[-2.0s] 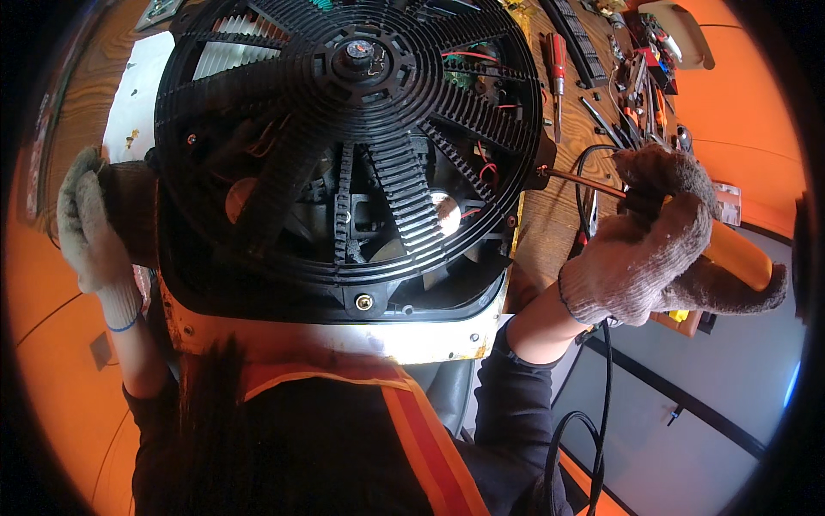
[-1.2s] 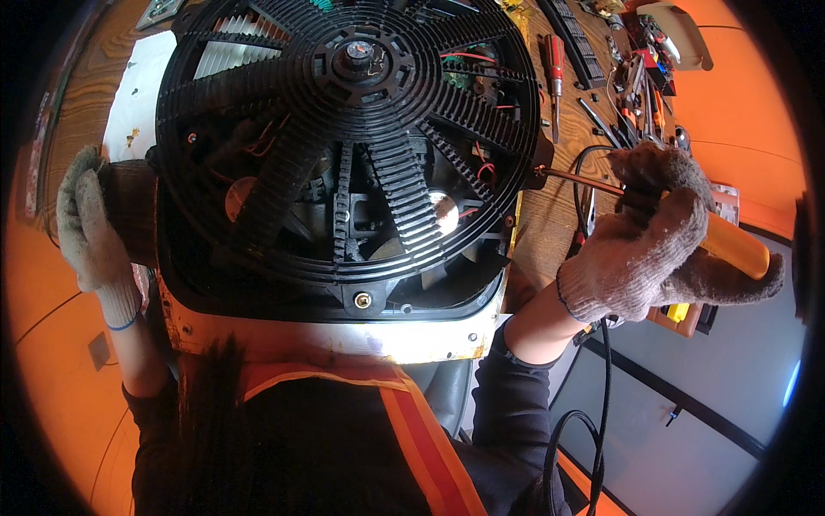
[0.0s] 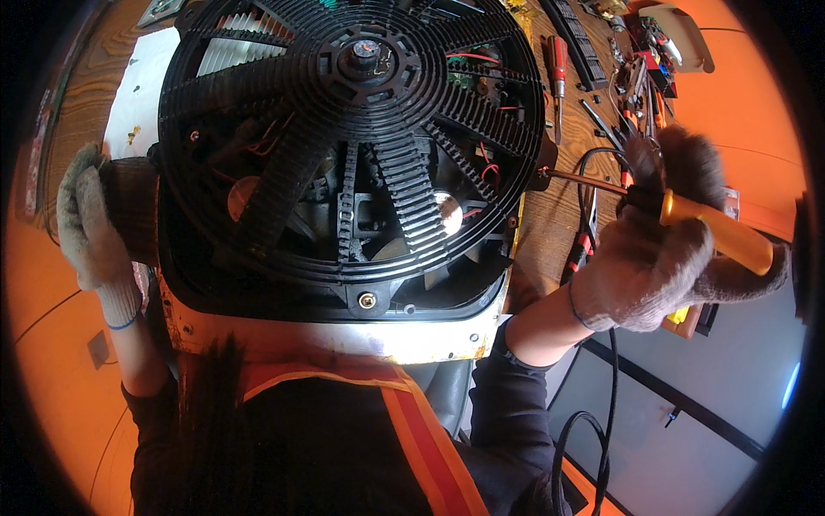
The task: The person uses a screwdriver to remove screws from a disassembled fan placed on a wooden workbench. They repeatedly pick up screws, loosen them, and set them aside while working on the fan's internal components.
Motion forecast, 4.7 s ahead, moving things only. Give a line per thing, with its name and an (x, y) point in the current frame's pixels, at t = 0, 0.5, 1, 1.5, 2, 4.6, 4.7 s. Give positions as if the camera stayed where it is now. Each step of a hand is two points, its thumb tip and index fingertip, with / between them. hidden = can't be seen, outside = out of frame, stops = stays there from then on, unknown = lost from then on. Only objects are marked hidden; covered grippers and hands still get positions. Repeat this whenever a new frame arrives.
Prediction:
yellow-handled screwdriver: (663, 206) (657, 167) (666, 100) (664, 129) (635, 80) hidden hidden
left hand: (87, 178)/(88, 149) (82, 175)/(84, 139) (539, 72)/(553, 26) (596, 141)/(566, 88) (581, 116)/(583, 99) (572, 122)/(560, 89) (570, 119)/(558, 88)
right hand: (683, 203)/(731, 161) (661, 147)/(757, 157) (653, 73)/(730, 81) (743, 130)/(741, 85) (714, 61)/(682, 43) (722, 36)/(687, 24) (729, 46)/(691, 29)

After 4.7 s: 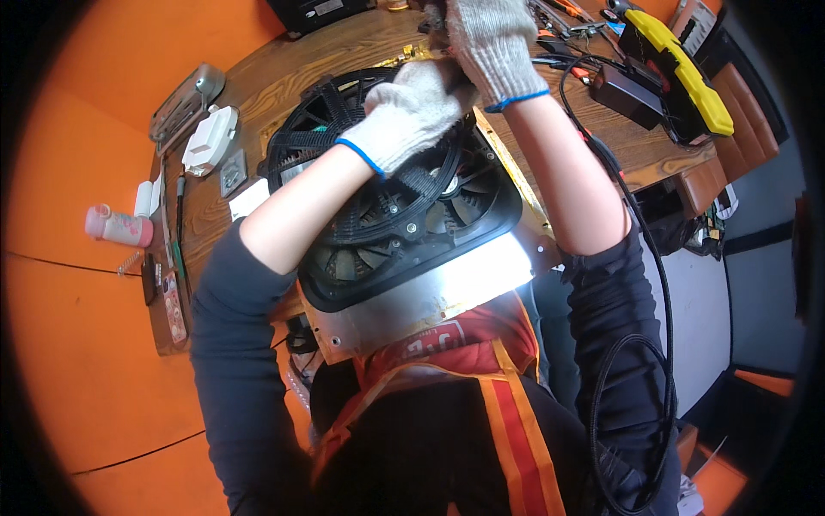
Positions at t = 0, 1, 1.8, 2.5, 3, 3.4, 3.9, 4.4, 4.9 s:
yellow-handled screwdriver: hidden hidden (479, 48) (466, 60) (463, 50) (454, 64) (461, 44) (471, 46) (480, 49)
left hand: (475, 89)/(463, 78) (481, 101)/(457, 71) (485, 93)/(451, 75) (416, 84)/(409, 61) (491, 104)/(459, 94) (483, 104)/(466, 102) (479, 102)/(456, 101) (455, 110)/(434, 79) (477, 103)/(443, 79)
right hand: outside outside outside outside outside outside outside outside/(392, 6) outside

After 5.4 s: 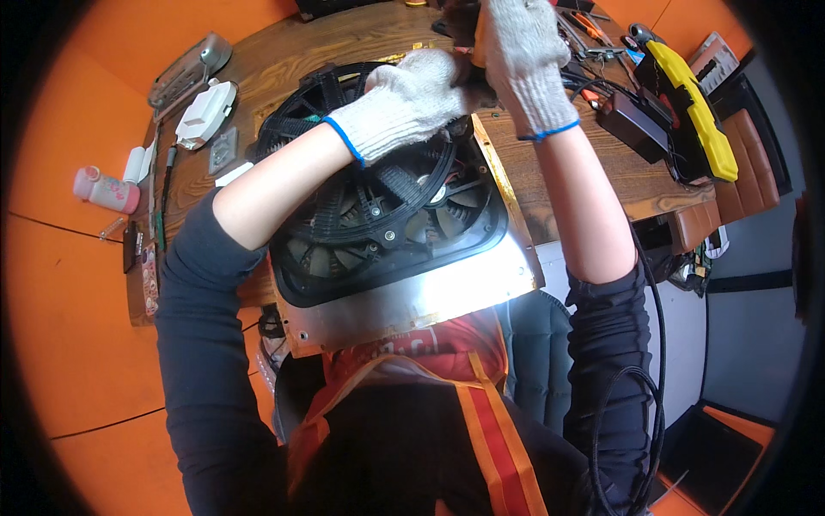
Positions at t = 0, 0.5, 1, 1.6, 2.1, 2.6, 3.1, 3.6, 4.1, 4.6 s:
yellow-handled screwdriver: (478, 58) (480, 57) (483, 56) (485, 62) (485, 46) (486, 33) (467, 36) (481, 62) (480, 58) (604, 76)
left hand: (494, 102)/(469, 93) (480, 102)/(462, 85) (483, 112)/(461, 98) (479, 108)/(465, 93) (472, 105)/(453, 91) (473, 112)/(458, 95) (477, 102)/(456, 97) (478, 116)/(450, 98) (486, 107)/(465, 102) (200, 68)/(211, 46)
right hand: outside outside outside outside outside outside outside (477, 18)/(454, 5) (459, 6)/outside (640, 62)/(624, 44)

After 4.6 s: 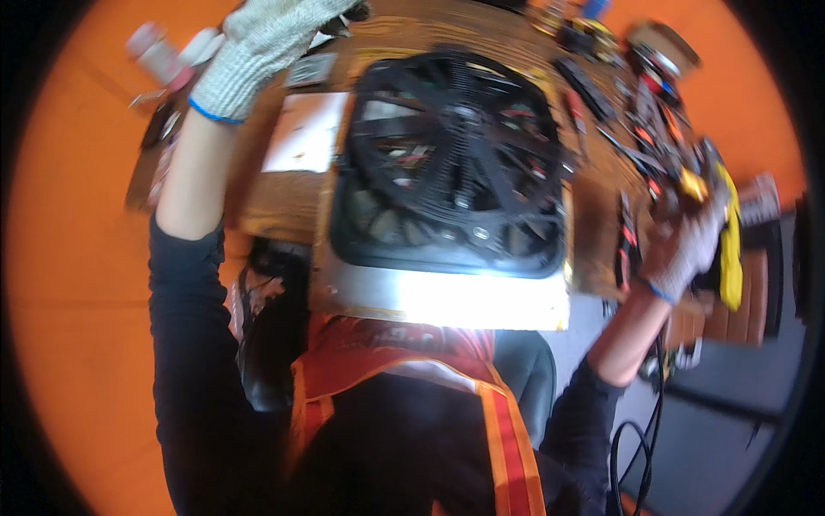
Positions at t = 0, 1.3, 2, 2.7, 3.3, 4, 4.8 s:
yellow-handled screwdriver: (677, 178) (682, 237) (681, 240) (680, 240) (680, 242) (674, 242) (674, 247)
left hand: outside (291, 108)/(289, 99) (283, 105)/(282, 98) (284, 91)/(282, 87) (246, 66)/(261, 60) stops
right hand: (710, 184)/(703, 162) (687, 240)/(679, 207) (686, 236)/(680, 200) (687, 238)/(679, 203) (690, 243)/(682, 209) (686, 249)/(678, 212) (683, 244)/(679, 213)

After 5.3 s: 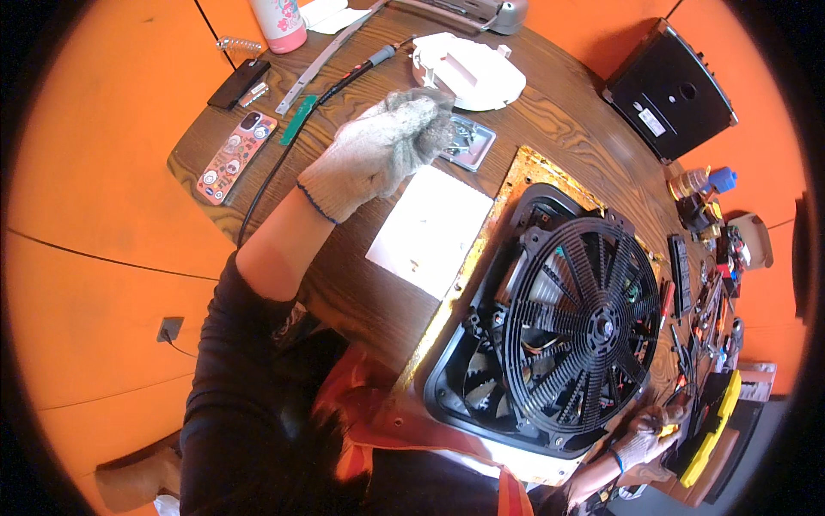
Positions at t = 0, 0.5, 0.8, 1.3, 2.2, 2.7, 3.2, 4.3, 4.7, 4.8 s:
yellow-handled screwdriver: (666, 430) (650, 418) (655, 436) (594, 458) (573, 435) (554, 429) (617, 439) (714, 251) (690, 232) (690, 231)
small metal screw: (429, 76) (430, 68) (470, 133) (559, 357) (549, 374) (544, 340) (612, 321) (650, 212) (629, 220) (630, 220)
left hand: (410, 104)/(425, 96) (389, 71)/(417, 74) (370, 152)/(419, 159) (556, 316)/(589, 347) (540, 344)/(564, 366) (534, 317)/(571, 303) (466, 210)/(558, 265) (530, 235)/(531, 213) (537, 236)/(537, 220) (536, 236)/(537, 217)
right hand: (678, 430)/(681, 408) (689, 425)/(686, 401) (678, 437)/(694, 434) outside/(623, 489) (564, 490)/(608, 460) (506, 482)/(547, 483) (600, 511)/(623, 466) (753, 259)/(746, 252) (721, 220)/(722, 213) (719, 219)/(722, 212)

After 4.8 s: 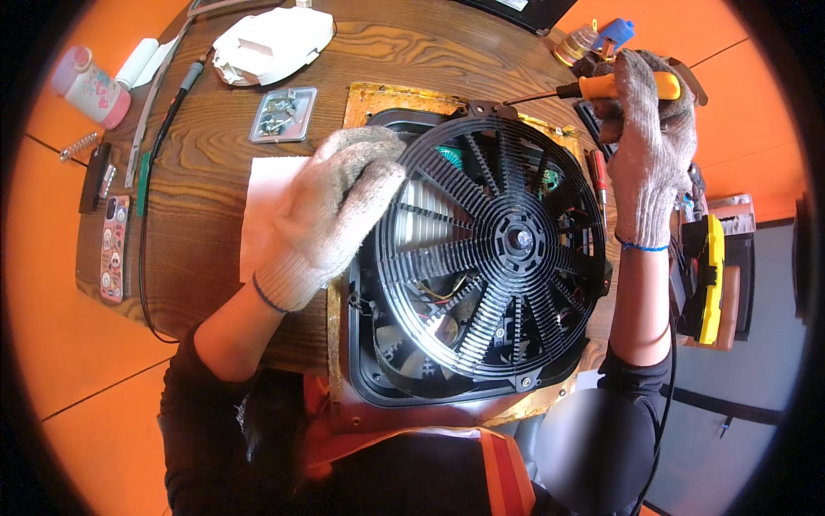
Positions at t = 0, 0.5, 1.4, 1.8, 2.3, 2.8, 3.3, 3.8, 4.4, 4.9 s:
yellow-handled screwdriver: (589, 88) (582, 87) (564, 61) (564, 61) (563, 56) (562, 57) (560, 55) (556, 54) (550, 51) (559, 55)
small metal screw: (507, 104) (496, 108) stops
right hand: (622, 61)/(624, 54) (615, 60)/(620, 48) (584, 22)/outside (574, 20)/outside (570, 28)/outside (571, 22)/outside (574, 23)/outside (559, 20)/outside (542, 32)/outside (552, 37)/outside

